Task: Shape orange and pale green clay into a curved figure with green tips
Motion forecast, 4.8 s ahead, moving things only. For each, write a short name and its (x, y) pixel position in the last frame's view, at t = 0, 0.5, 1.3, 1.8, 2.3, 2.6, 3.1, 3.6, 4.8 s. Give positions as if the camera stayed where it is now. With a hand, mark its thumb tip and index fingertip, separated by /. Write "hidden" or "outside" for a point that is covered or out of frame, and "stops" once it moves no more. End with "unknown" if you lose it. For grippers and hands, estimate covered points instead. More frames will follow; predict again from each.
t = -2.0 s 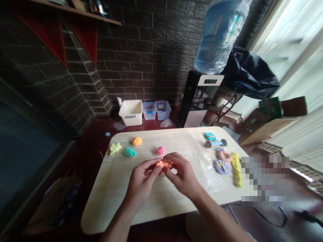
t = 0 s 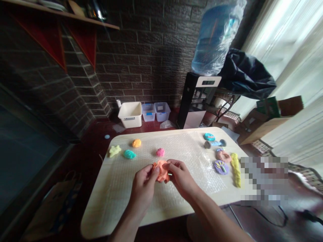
salmon-orange clay lump: (161, 171) (154, 169) (159, 166) (155, 168) (156, 165) (156, 167) (154, 170) (154, 170) (156, 172)
left hand: (159, 166)/(163, 171) (155, 165)/(148, 155) (155, 165)/(156, 162) (151, 162)/(152, 164) (155, 168)/(154, 159) (156, 169)/(157, 162) (148, 174)/(153, 166) (153, 169)/(151, 164) (156, 177)/(157, 165)
right hand: (162, 163)/(164, 172) (154, 178)/(153, 164) (160, 166)/(160, 162) (161, 165)/(159, 164) (158, 168)/(160, 165) (161, 167)/(159, 166) (152, 176)/(152, 162) (158, 164)/(156, 166) (156, 178)/(156, 182)

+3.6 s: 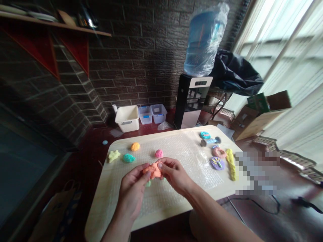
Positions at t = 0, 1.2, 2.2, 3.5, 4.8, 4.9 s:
left hand: (152, 169)/(150, 165) (155, 177)/(156, 166) (151, 170)/(154, 170) (156, 169)/(156, 166) (154, 171)/(155, 167) (153, 171)/(155, 167)
right hand: (157, 164)/(155, 167) (156, 178)/(156, 182) (156, 171)/(156, 173) (154, 167)/(156, 174) (154, 170)/(156, 175) (154, 172)/(156, 175)

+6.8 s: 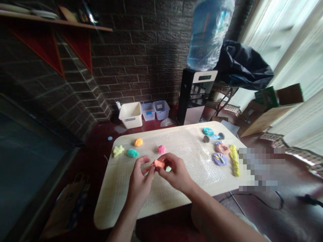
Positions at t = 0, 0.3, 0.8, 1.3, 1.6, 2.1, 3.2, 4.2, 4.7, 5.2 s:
left hand: (155, 165)/(151, 159) (155, 165)/(158, 164) (155, 163)/(157, 160) (154, 164)/(157, 161) (155, 166)/(154, 158) (153, 162)/(156, 166) (164, 173)/(165, 158) (153, 162)/(159, 171) (158, 168)/(160, 170) (155, 170)/(160, 166)
right hand: (158, 169)/(158, 164) (156, 168)/(156, 165) (159, 161)/(159, 161) (156, 166)/(155, 157) (156, 168)/(154, 164) (158, 164)/(155, 168) (163, 161)/(159, 157) (155, 172)/(157, 170) (155, 170)/(160, 170) (157, 164)/(153, 165)

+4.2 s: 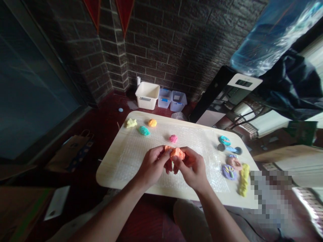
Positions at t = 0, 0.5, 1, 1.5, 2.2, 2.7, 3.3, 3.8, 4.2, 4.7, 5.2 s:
left hand: (173, 148)/(174, 159) (177, 155)/(176, 159) (172, 156)/(177, 155) (174, 149)/(176, 151) (173, 151)/(173, 148) (171, 150)/(168, 141) (174, 153)/(175, 148) (170, 154)/(174, 151) (174, 153)/(174, 151) (171, 153)/(171, 150) (172, 152)/(171, 151)
right hand: (172, 158)/(173, 157) (172, 156)/(175, 158) (176, 151)/(169, 151) (178, 154)/(174, 152) (172, 156)/(174, 143) (172, 156)/(173, 147) (170, 157)/(169, 148) (172, 155)/(171, 152) (176, 151)/(174, 148) (169, 159)/(168, 149) (172, 155)/(172, 146)

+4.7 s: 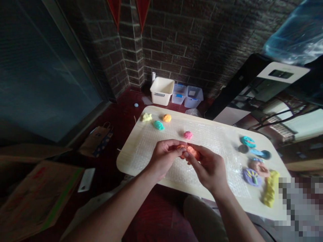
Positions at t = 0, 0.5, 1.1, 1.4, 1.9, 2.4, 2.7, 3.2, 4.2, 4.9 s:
salmon-orange clay lump: (188, 151) (187, 147) (180, 144) (182, 143) (184, 151) (184, 150) (184, 153) (184, 147) (199, 150) (193, 150)
left hand: (188, 149)/(187, 145) (188, 148)/(187, 147) (187, 143)/(184, 141) (188, 140)/(187, 140) (185, 140)/(179, 151) (182, 135)/(175, 148) (181, 133)/(176, 150) (184, 137)/(180, 148) (199, 151)/(197, 142) (195, 149)/(193, 149)
right hand: (185, 154)/(184, 145) (188, 151)/(188, 142) (181, 156)/(188, 133) (179, 150)/(183, 134) (183, 154)/(180, 147) (183, 150)/(181, 156) (186, 151)/(181, 160) (190, 145)/(187, 143) (195, 153)/(193, 147) (193, 155)/(190, 150)

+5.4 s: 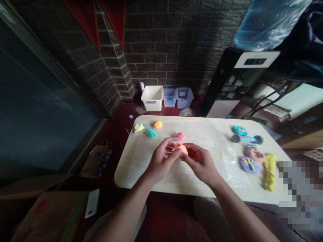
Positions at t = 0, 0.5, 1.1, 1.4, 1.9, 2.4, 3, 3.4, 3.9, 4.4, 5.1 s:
salmon-orange clay lump: (180, 150) (179, 151) (172, 155) (164, 154) (156, 150) (155, 153) (156, 152) (160, 142) (169, 149) (179, 151) (190, 151)
left hand: (181, 148)/(180, 141) (176, 144)/(178, 147) (170, 139)/(173, 151) (168, 140)/(165, 150) (149, 137)/(155, 145) (147, 139)/(155, 150) (150, 137)/(155, 149) (160, 141)/(161, 141) (175, 154)/(168, 143) (179, 160)/(178, 144) (174, 146)/(176, 148)
right hand: (179, 154)/(178, 148) (179, 155)/(180, 145) (175, 156)/(174, 158) (171, 154)/(168, 153) (155, 155)/(158, 148) (151, 157)/(153, 154) (151, 156)/(155, 158) (164, 143)/(163, 147) (157, 154)/(166, 135) (163, 152)/(165, 149) (183, 136)/(187, 152)

